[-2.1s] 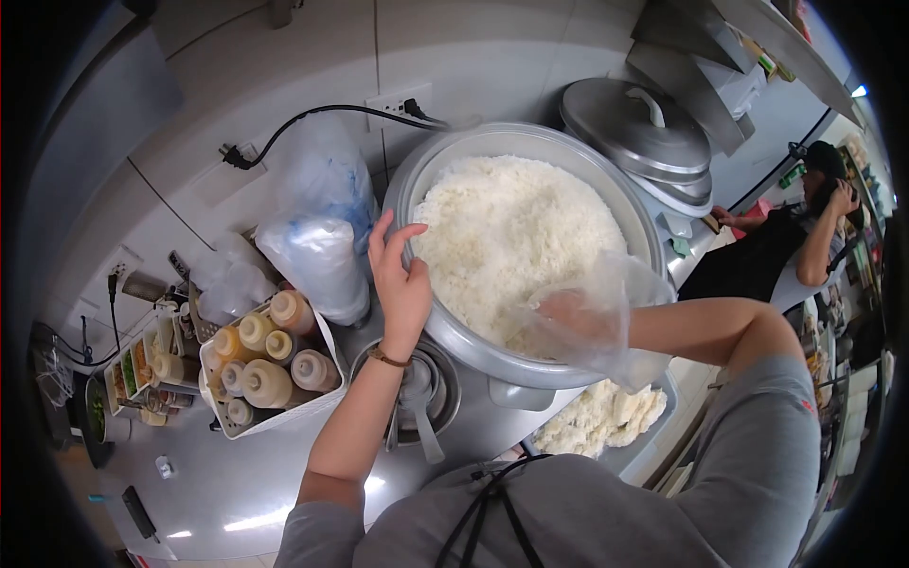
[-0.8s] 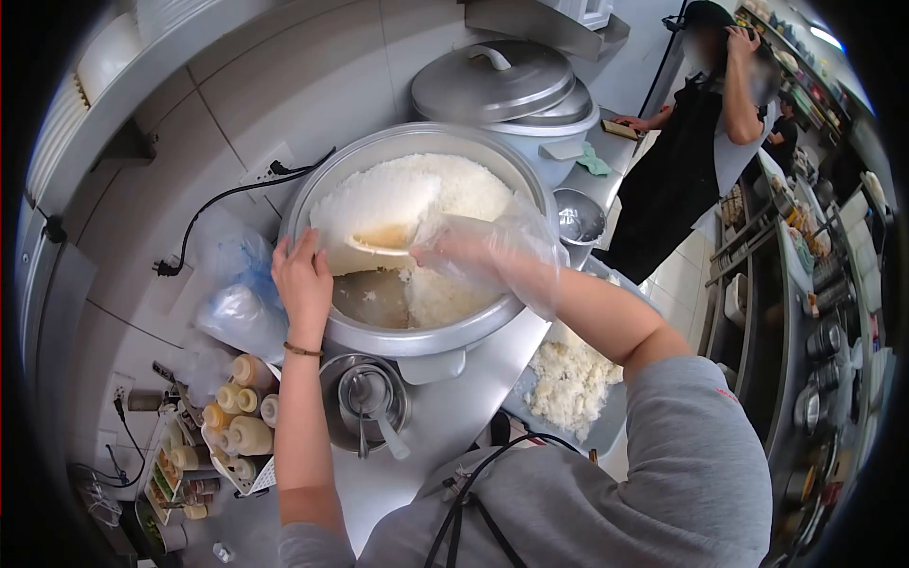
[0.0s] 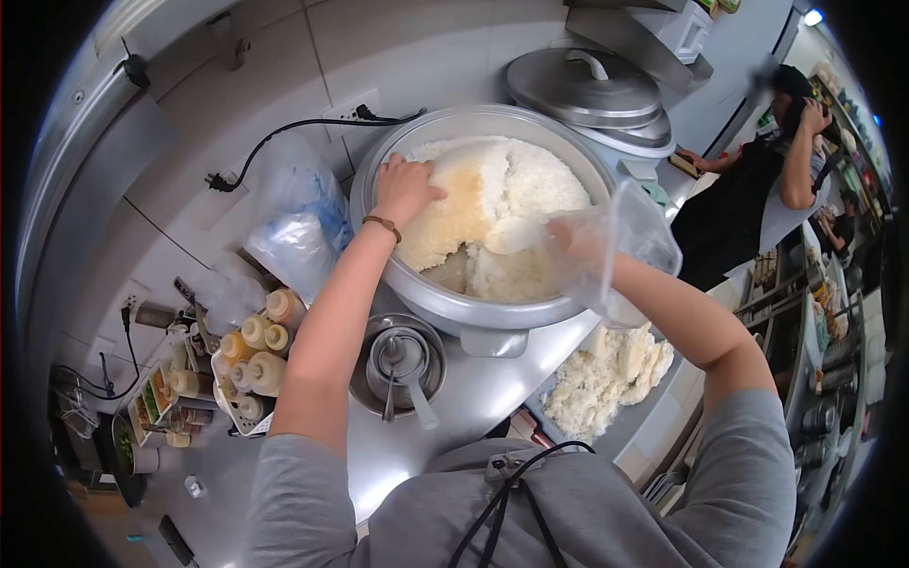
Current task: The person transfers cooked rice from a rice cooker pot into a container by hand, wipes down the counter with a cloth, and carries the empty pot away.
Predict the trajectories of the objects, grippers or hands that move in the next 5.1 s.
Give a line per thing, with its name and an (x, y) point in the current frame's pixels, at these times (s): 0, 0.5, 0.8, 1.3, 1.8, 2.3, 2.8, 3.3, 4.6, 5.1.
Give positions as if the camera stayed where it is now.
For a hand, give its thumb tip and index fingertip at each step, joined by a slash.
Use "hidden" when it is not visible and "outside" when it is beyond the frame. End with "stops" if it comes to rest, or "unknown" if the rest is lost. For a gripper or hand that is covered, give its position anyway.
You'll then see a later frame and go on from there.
white plastic rice paddle: (520, 233) (500, 200) hidden hidden hidden hidden (663, 209) hidden hidden hidden
large browned slab of rice: (452, 203) (441, 196) (467, 184) (679, 237) (637, 397) (588, 392) (574, 398) stops
white chunk of rice: hidden hidden hidden hidden hidden hidden hidden hidden (429, 183) (435, 230)
left hand: (440, 194)/(432, 172) (435, 163)/(426, 157) (467, 139)/(457, 133) (722, 204)/(704, 191) (668, 381)/(673, 369) (645, 374)/(652, 365) (452, 240)/(457, 238) (448, 244)/(457, 238) (405, 199)/(377, 148) (417, 177)/(376, 152)
right hand: (544, 237)/(542, 234) (517, 194)/(507, 197) (545, 206)/(543, 203) (715, 294)/(710, 276) (655, 432)/(650, 430) (617, 406)/(617, 403) (714, 238)/(705, 222) (467, 127)/(469, 123) (476, 169)/(477, 166) (454, 225)/(450, 221)

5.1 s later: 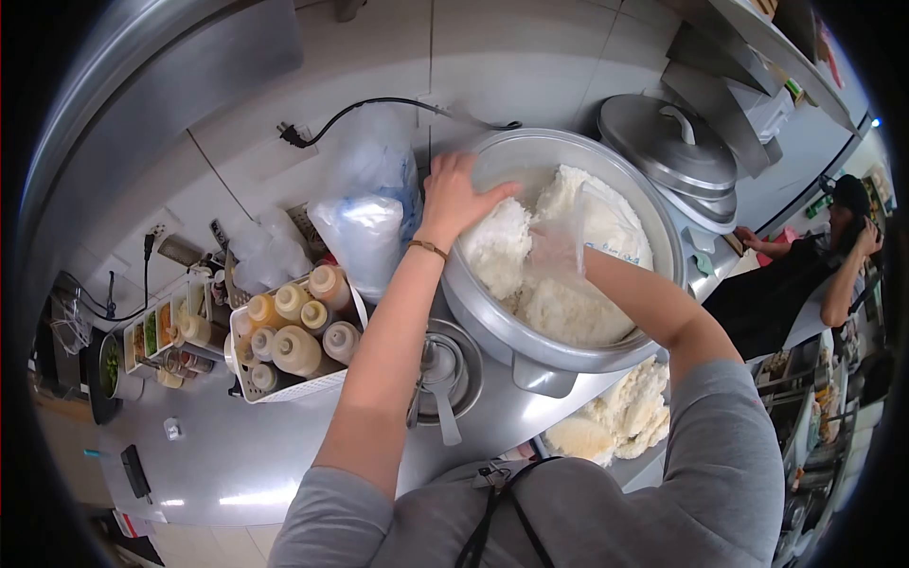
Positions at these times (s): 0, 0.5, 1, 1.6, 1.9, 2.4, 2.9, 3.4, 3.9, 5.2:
white chunk of rice: (497, 246) (511, 215) (676, 223) (639, 443) (629, 418) (620, 419) stops
white chunk of rice: hidden hidden hidden hidden hidden hidden hidden hidden (573, 202) (737, 297)
left hand: (514, 197)/(475, 157) (497, 225)/(489, 192) (691, 245)/(693, 212) (660, 444)/(673, 433) (675, 419)/(681, 409) (526, 237)/(530, 236) (516, 248)/(515, 229) (532, 242)/(523, 223) (541, 178)/(516, 183) (745, 260)/(737, 257)
right hand: (523, 250)/(518, 244) (544, 248)/(538, 240) (689, 275)/(688, 265) (644, 469)/(646, 468) (634, 448)/(636, 448) (748, 364)/(740, 349) (631, 154)/(631, 143) (590, 171)/(587, 163) (596, 206)/(599, 199) (755, 334)/(760, 321)

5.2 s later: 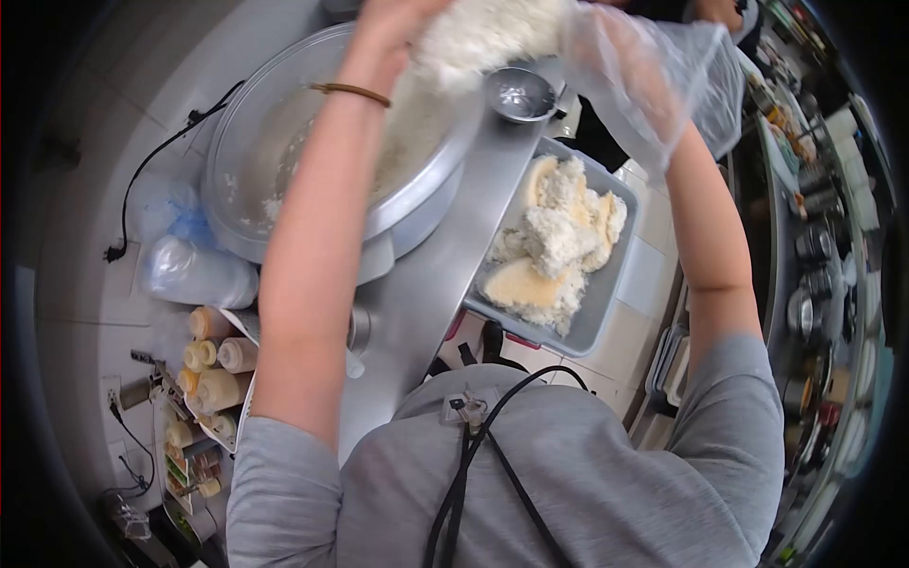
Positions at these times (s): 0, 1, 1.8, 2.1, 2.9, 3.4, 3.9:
white plastic rice paddle: hidden hidden (524, 71) (377, 56) hidden hidden (353, 93)
white chunk of rice: (490, 31) (575, 285) (577, 297) stops
white chunk of rice: hidden hidden hidden hidden hidden (352, 85) (296, 106)
left hand: outside (586, 245)/(580, 233) (291, 135)/(296, 103) (283, 151)/(284, 143) (289, 133)/(284, 134) (269, 134)/(267, 135) (254, 119)/(239, 117)
right hand: (577, 55)/(571, 38) (602, 301)/(601, 300) (614, 92)/(595, 81) (403, 25)/(399, 18) (369, 106)/(376, 97) (393, 92)/(396, 90) (353, 69)/(373, 68)

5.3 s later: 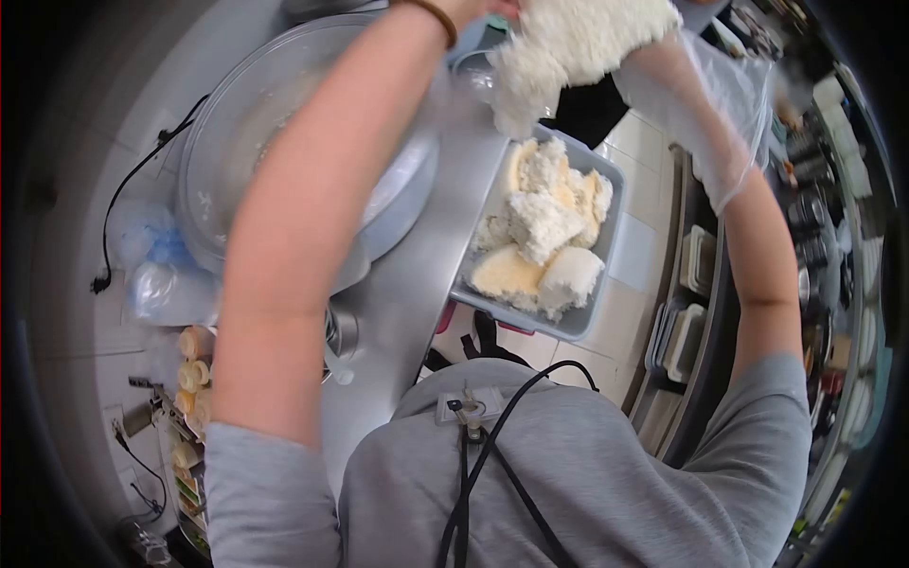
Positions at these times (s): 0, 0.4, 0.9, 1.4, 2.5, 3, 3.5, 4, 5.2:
white plastic rice paddle: hidden hidden (602, 255) (581, 208) (556, 213) (617, 199) (626, 238) (583, 66) hidden
white chunk of rice: (575, 43) (570, 224) (571, 220) (563, 227) (535, 224) stops
left hand: outside (579, 202)/(572, 193) (572, 230)/(553, 195) (564, 226)/(547, 198) (505, 248)/(493, 228) (518, 233)/(523, 231) (537, 230)/(540, 232) (451, 129)/(457, 124) (216, 175)/(213, 180)
right hand: (614, 103)/(611, 101) (591, 245)/(593, 246) (628, 269)/(626, 267) (596, 225)/(600, 228) (577, 236)/(575, 236) (635, 238)/(627, 234) (635, 263)/(629, 265) (622, 108)/(622, 114) (294, 106)/(302, 93)

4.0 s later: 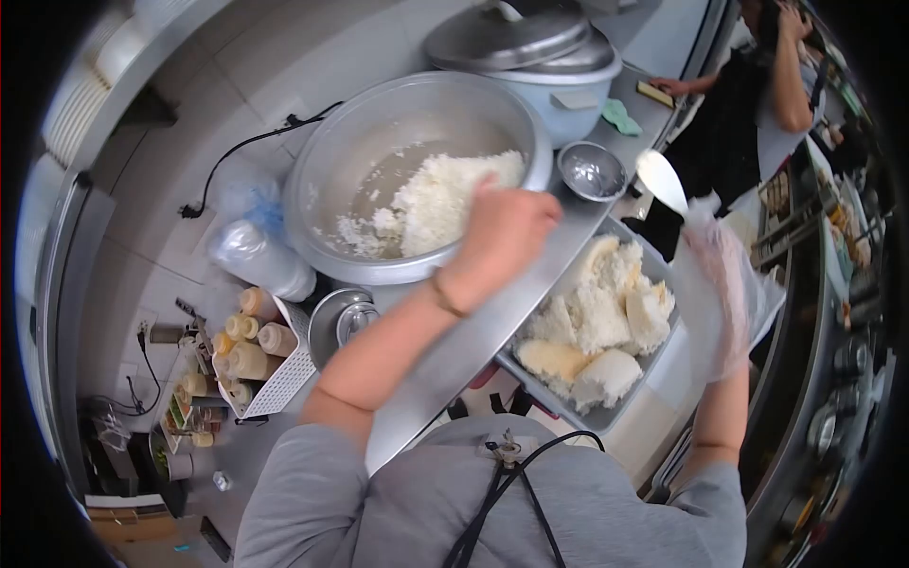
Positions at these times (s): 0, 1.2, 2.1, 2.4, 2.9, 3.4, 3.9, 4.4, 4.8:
white plastic rice paddle: (666, 186) hidden hidden hidden (405, 180) (399, 179) hidden hidden hidden
white chunk of rice: hidden hidden (431, 186) (402, 178) (387, 170) (379, 166) (371, 176) (371, 176) (532, 135)
left hand: (538, 220)/(545, 218) (333, 178)/(328, 180) (326, 179)/(322, 180) (325, 180)/(321, 179) (328, 183)/(323, 181) (324, 179)/(319, 177) (320, 183)/(316, 176) (337, 162)/(336, 152) (517, 101)/(511, 93)
right hand: (689, 232)/(690, 238) (418, 152)/(428, 143) (460, 184)/(457, 183) (430, 184)/(429, 183) (431, 176)/(435, 170) (415, 171)/(434, 172) (396, 188)/(396, 180) (404, 178)/(391, 174) (581, 179)/(569, 167)

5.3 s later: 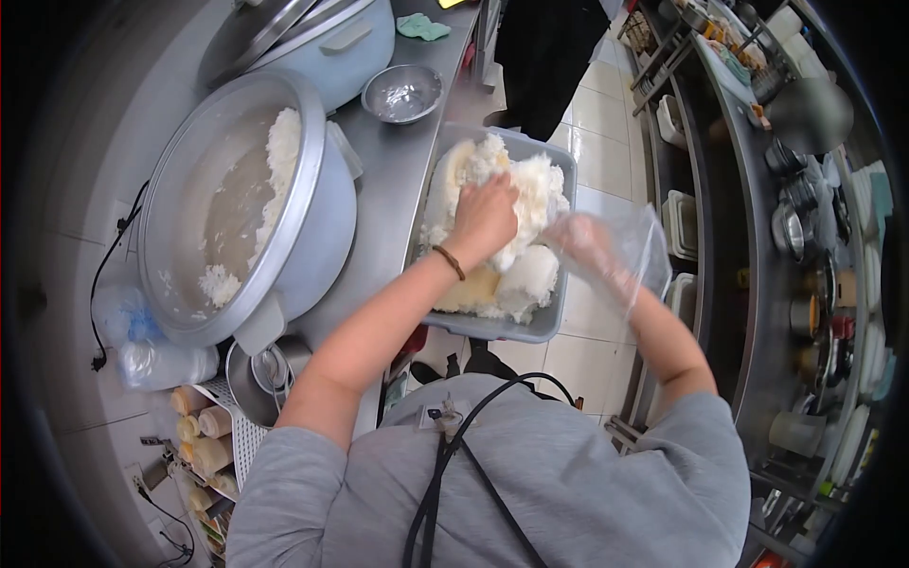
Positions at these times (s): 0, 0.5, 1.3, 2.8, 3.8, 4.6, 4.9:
white plastic rice paddle: hidden (544, 222) hidden (204, 194) (225, 169) (179, 190) (211, 101)
white chunk of rice: (528, 206) (503, 272) stops
white chunk of rice: hidden hidden (257, 168) (190, 225) (189, 227) (174, 226) (162, 150)
white chunk of rice: (252, 245) (252, 245) (252, 245) (214, 259) (249, 239) stops
left hand: (505, 212)/(511, 204) (450, 182)/(451, 162) (173, 269)/(174, 266) (161, 269)/(165, 269) (158, 236)/(150, 235) (157, 222)/(161, 234) (124, 139)/(137, 137)
right hand: (553, 234)/(559, 240) (557, 230)/(558, 227) (244, 105)/(244, 99) (184, 173)/(183, 166) (236, 146)/(235, 144) (202, 191)/(194, 186) (244, 97)/(242, 92)

